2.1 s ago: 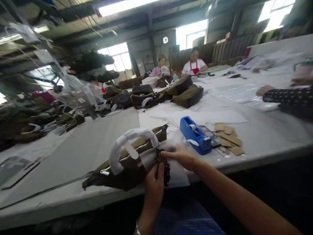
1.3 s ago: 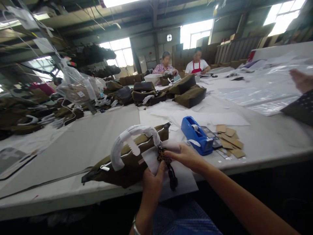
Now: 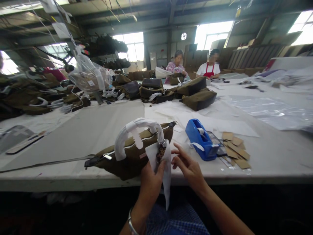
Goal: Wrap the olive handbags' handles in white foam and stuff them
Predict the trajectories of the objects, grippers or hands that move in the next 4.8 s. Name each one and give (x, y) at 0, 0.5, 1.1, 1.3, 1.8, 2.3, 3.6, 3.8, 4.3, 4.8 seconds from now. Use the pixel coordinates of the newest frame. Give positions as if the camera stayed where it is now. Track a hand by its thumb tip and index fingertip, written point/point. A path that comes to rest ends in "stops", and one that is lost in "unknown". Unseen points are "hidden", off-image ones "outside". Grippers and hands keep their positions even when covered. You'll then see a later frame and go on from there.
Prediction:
white foam sheet: (162, 166) (158, 164) (156, 156) (155, 154) (154, 160) (156, 181) (154, 170) stops
left hand: (164, 159)/(161, 151) (159, 159)/(153, 152) (153, 159)/(155, 154) (154, 163)/(157, 154) (150, 170)/(152, 160) (154, 162)/(162, 165) (160, 161)/(158, 159) stops
right hand: (174, 158)/(173, 143) (160, 153)/(161, 154) (155, 155)/(159, 157) (156, 156)/(159, 158) (154, 155)/(157, 156) (157, 153)/(157, 154) (210, 136)/(209, 137) (217, 138)/(216, 139) (212, 152)/(214, 157) (155, 157)/(156, 161)

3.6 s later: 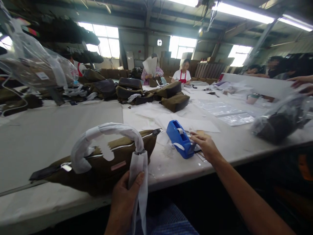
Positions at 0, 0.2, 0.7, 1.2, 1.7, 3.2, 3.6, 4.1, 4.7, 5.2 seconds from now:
white foam sheet: (139, 183) (140, 183) (139, 183) (138, 186) (138, 186) (144, 188) (140, 188) (139, 187) (140, 186) (142, 189)
left hand: (146, 172)/(143, 169) (145, 171)/(142, 170) (145, 172)/(142, 170) (145, 172)/(143, 168) (144, 174)/(144, 172) (140, 186)/(142, 181) (142, 196)/(135, 188) (141, 195)/(136, 188) (144, 195)/(138, 187) (145, 202)/(140, 192)
right hand: (190, 137)/(188, 138) (196, 139)/(195, 139) (193, 152)/(193, 156) (141, 168)/(142, 173) (144, 158)/(153, 166) (145, 202)/(146, 200) (187, 144)/(186, 140) (194, 137)/(193, 138) (186, 163)/(186, 165) (143, 195)/(149, 199)

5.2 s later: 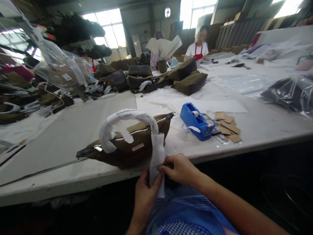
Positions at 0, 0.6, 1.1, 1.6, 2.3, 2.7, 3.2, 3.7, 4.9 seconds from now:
olive handbag with foam-wrapped handles: (129, 145) (129, 145) (129, 145) (124, 144) (137, 130) (138, 131) stops
white foam sheet: (157, 163) (156, 162) (158, 160) (169, 130) stops
paper hang tag: hidden hidden hidden hidden hidden hidden hidden (213, 116) (171, 153)
left hand: (161, 174)/(157, 166) (161, 170)/(151, 160) (161, 168)/(153, 158) (140, 163)/(136, 155) (152, 140)/(151, 131) unknown
right hand: (159, 168)/(164, 172) (166, 165)/(162, 164) (161, 165)/(160, 170) (218, 135)/(215, 132) (226, 118)/(222, 113) (221, 117)/(212, 117) (221, 112)/(218, 115) (228, 114)/(226, 115) (172, 148)/(166, 144)

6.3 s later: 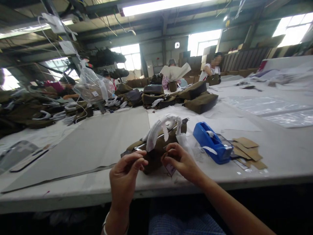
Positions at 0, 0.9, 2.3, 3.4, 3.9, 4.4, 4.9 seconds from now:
white foam sheet: (185, 145) (185, 145) (185, 145) (185, 145) (185, 145) (185, 145) (184, 136)
paper hang tag: (170, 168) (163, 158) (157, 161) (155, 161) (156, 163) stops
left hand: (143, 159)/(143, 158) (154, 156)/(155, 152) (155, 158)/(158, 155) (154, 159)/(155, 159) (153, 159)/(155, 162) (132, 165)/(125, 160) (145, 151)/(137, 144)
right hand: (165, 159)/(165, 151) (160, 146)/(158, 146) (158, 153)/(158, 152) (157, 156)/(154, 156) (159, 158)/(155, 160) (171, 154)/(167, 149) (186, 131)/(184, 130)

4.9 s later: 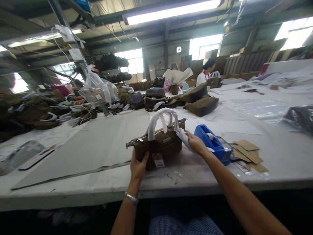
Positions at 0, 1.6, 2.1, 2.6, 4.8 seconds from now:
olive handbag with foam-wrapped handles: (159, 147) (159, 166) (155, 163) (194, 117) (238, 121)
paper hang tag: (158, 160) hidden (142, 151) hidden hidden
left hand: (146, 152)/(139, 146) (159, 155)/(160, 147) (136, 166)/(130, 155) (182, 121)/(175, 111) (152, 119)/(156, 120)
right hand: (186, 133)/(184, 132) (162, 153)/(159, 146) (180, 147)/(181, 140) (236, 99)/(241, 91) (191, 68)/(188, 73)

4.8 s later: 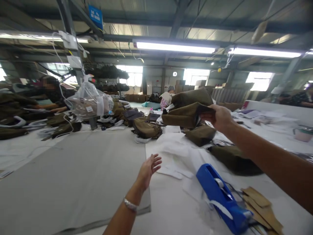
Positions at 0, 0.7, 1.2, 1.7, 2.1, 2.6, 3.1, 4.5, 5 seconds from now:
olive handbag with foam-wrapped handles: (185, 116) (184, 234) outside outside outside outside outside outside outside
left hand: (154, 154)/(159, 155) (137, 171)/(140, 156) outside/(183, 201) outside/(171, 207) outside/(147, 217) outside/(195, 210) outside unknown
right hand: (208, 106)/(203, 110) outside (209, 213)/(207, 185) outside/(237, 230) outside/(237, 224) (241, 182)/(240, 165) outside/(207, 212) (198, 200)/(193, 192) (190, 186)/(186, 184)

